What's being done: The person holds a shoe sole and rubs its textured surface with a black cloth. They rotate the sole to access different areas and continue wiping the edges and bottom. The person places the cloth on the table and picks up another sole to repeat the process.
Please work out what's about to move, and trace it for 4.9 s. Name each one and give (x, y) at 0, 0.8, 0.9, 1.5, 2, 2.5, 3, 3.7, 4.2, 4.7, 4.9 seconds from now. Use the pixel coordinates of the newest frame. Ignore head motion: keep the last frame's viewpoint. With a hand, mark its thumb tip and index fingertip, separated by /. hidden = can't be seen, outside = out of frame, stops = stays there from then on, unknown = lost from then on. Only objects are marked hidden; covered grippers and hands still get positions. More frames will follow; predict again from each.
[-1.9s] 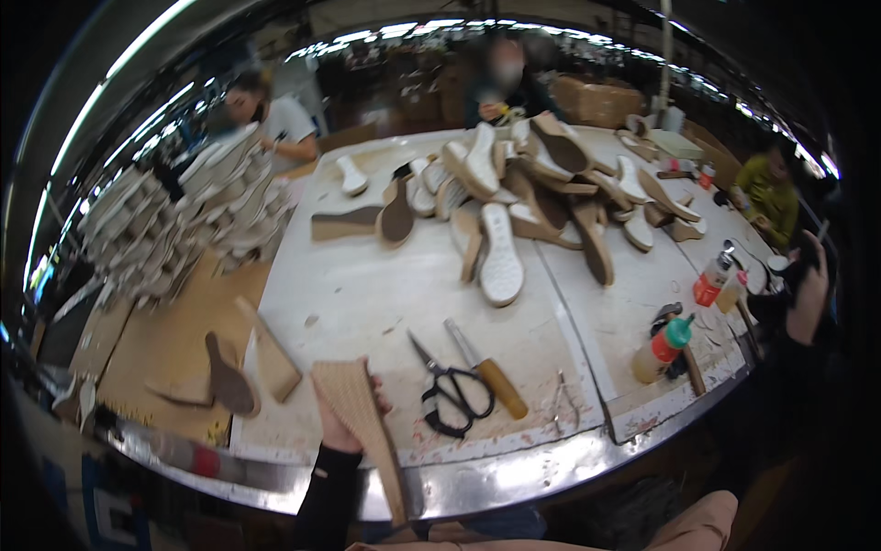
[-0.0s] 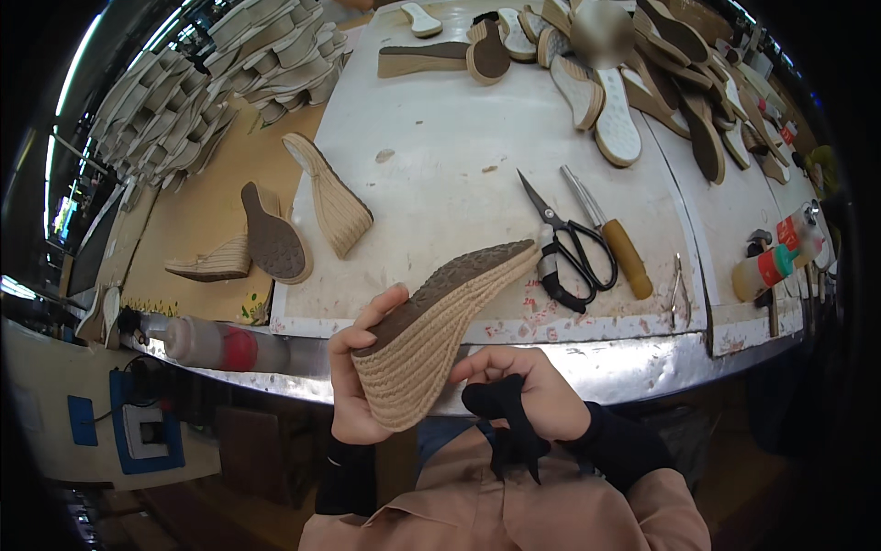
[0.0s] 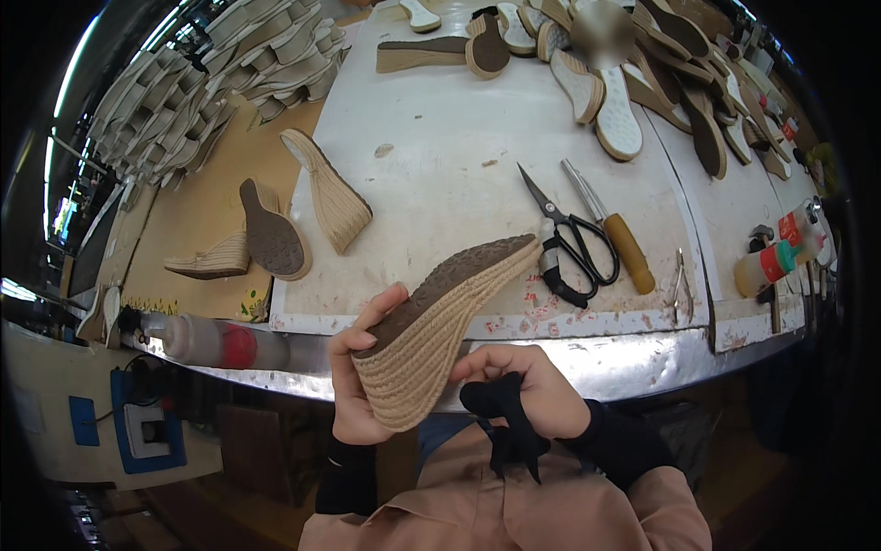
jute wedge shoe sole with brown tread: (429, 317) (468, 333) (470, 333) (473, 329) (471, 328) (472, 310) (470, 278) (481, 268) (470, 260) (458, 257) (455, 256)
black cloth: (505, 416) (505, 420) (505, 422) (506, 418) (506, 425) (515, 411) (529, 422) (543, 425) (546, 417) stops
left hand: (442, 391)/(373, 333) (469, 407)/(417, 389) (474, 413)/(420, 392) (481, 422)/(426, 394) (479, 420)/(421, 395) (426, 383)/(424, 316) (451, 410)/(405, 302) (491, 461)/(406, 338) (489, 450)/(403, 333) stops
right hand: (467, 397)/(451, 381) (477, 408)/(483, 403) (478, 411)/(484, 406) (483, 412)/(485, 407) (478, 413)/(483, 408) (489, 401)/(486, 391) (500, 407)/(504, 384) (525, 394)/(529, 383) (523, 391)/(523, 380) stops

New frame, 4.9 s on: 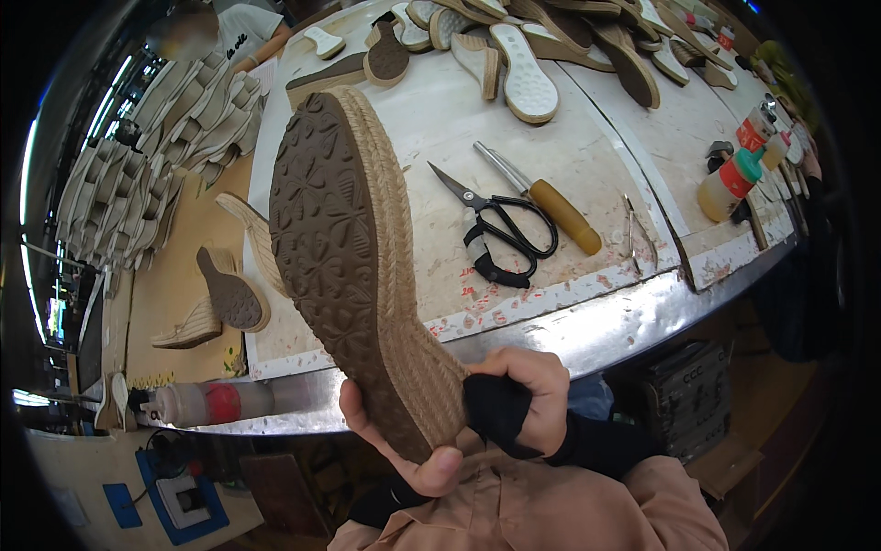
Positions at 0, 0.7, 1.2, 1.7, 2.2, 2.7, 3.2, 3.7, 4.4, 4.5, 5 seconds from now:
jute wedge shoe sole with brown tread: (361, 282) (357, 287) (370, 283) (367, 278) (381, 280) (379, 277) (376, 277) (374, 278) (371, 279) (370, 278) (392, 269)
black cloth: (498, 413) (494, 404) (518, 400) (508, 411) (505, 413) (503, 416) (502, 417) (499, 413) (494, 408) (489, 409) (532, 374)
right hand: (471, 387)/(467, 380) (470, 382)/(466, 375) (473, 383)/(470, 375) (472, 390)/(467, 380) (473, 396)/(468, 380) (473, 396)/(466, 383) (472, 395)/(468, 384) (472, 390)/(471, 379) (472, 384)/(471, 375) (469, 386)/(468, 376) (487, 371)/(465, 359)

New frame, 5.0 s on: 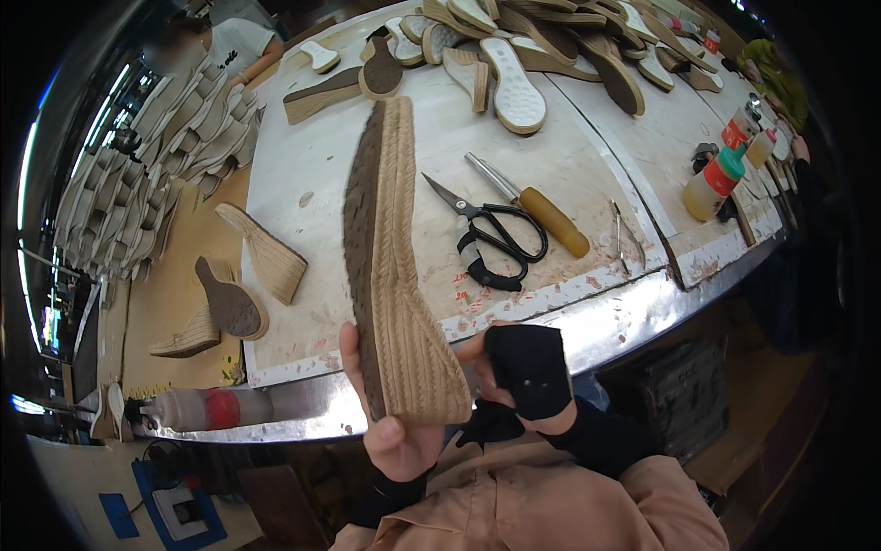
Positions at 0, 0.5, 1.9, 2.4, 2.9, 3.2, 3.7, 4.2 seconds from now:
jute wedge shoe sole with brown tread: (388, 273) (391, 272) (444, 277) stops
black cloth: (526, 372) (506, 409) (506, 398) stops
left hand: (392, 419)/(341, 321) (381, 418)/(342, 310) (441, 418)/(381, 313) (441, 415)/(394, 314) (441, 413)/(395, 315) (439, 411)/(395, 314) stops
right hand: (482, 370)/(459, 359) (468, 400)/(461, 374) (477, 391)/(485, 384) (477, 391)/(485, 385) (473, 392)/(486, 386) (484, 393)/(481, 383) (476, 390)/(481, 387) (472, 389)/(478, 390)

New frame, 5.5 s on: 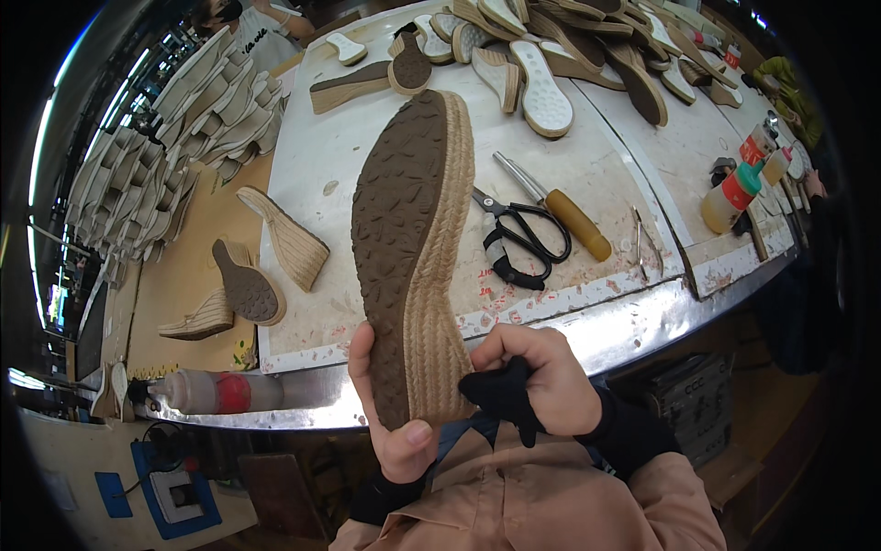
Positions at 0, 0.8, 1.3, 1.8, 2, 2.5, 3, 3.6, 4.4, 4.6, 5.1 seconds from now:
jute wedge shoe sole with brown tread: (412, 266) (424, 264) (407, 263) (418, 272) (428, 269) (453, 265) (449, 271) (444, 278) (436, 276) (428, 258) (426, 199)
black cloth: (504, 395) (523, 378) (493, 378) (538, 376) (537, 386) (503, 389) (503, 388) (527, 363) (549, 370) (552, 358) (533, 312)
left hand: (422, 427)/(355, 320) (407, 399)/(370, 298) (424, 407)/(363, 310) (374, 389)/(362, 292) (373, 388)/(369, 283) (427, 409)/(388, 291) unknown
right hand: (472, 389)/(480, 373) (486, 369)/(485, 358) (478, 362)/(478, 354) (504, 358)/(491, 359) (496, 376)/(488, 367) (480, 382)/(486, 371) (481, 383)/(485, 372) (501, 352)/(494, 348) (551, 343)/(545, 324) (576, 318)/(560, 298) (536, 260)/(530, 240)

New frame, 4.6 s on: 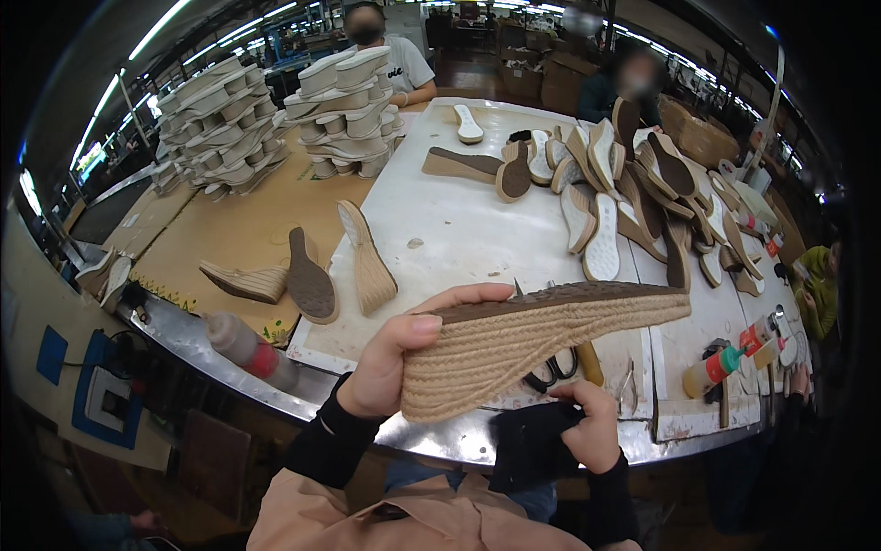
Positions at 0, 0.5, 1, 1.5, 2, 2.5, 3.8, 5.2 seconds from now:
jute wedge shoe sole with brown tread: (523, 337) (531, 305) (526, 315) (528, 296) (507, 288) (523, 292) (483, 304) (394, 307)
black cloth: (533, 441) (536, 401) (517, 404) (520, 393) (524, 400) (519, 391) (714, 437) (763, 354)
left hand: (430, 323)/(504, 294) (455, 316)/(508, 275) (478, 324)/(508, 290) (466, 322)/(494, 281) (443, 329)/(473, 283) (451, 330)/(482, 282) (435, 363)/(473, 328) (397, 340)/(414, 336)
right hand: (561, 419)/(556, 400) (553, 367)/(555, 352) (533, 359)/(540, 348) (533, 371)/(539, 351) (525, 367)/(526, 355) (532, 365)/(537, 347) (732, 404)/(740, 391) (767, 333)/(768, 344)

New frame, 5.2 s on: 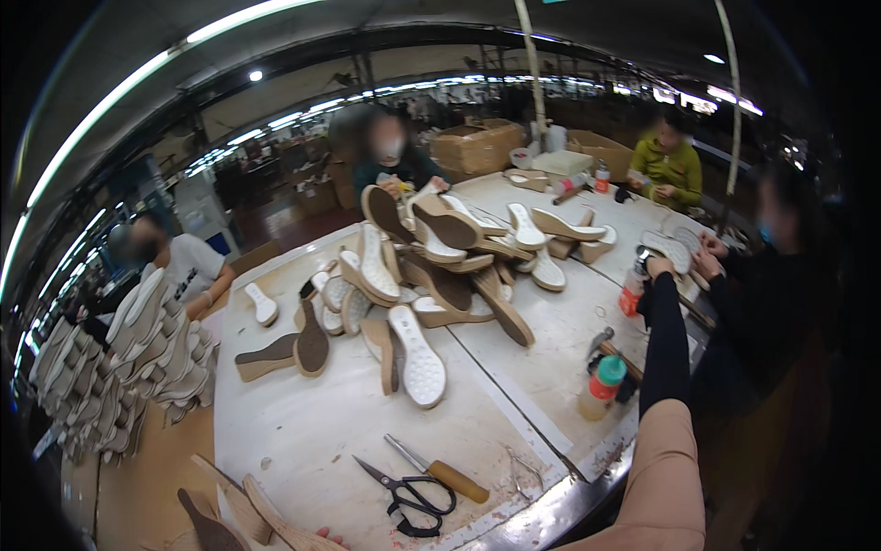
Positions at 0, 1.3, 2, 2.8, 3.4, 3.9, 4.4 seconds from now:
jute wedge shoe sole with brown tread: (282, 528) (292, 517) (268, 544) outside outside outside outside
black cloth: (644, 282) (734, 365) outside outside outside outside outside
left hand: outside/(317, 537) (289, 540)/(297, 503) outside/(275, 524) outside/(259, 539) outside/(262, 541) outside/(261, 541) outside/(269, 542)
right hand: (634, 267)/(642, 271) (688, 367)/(683, 351) outside outside outside outside outside

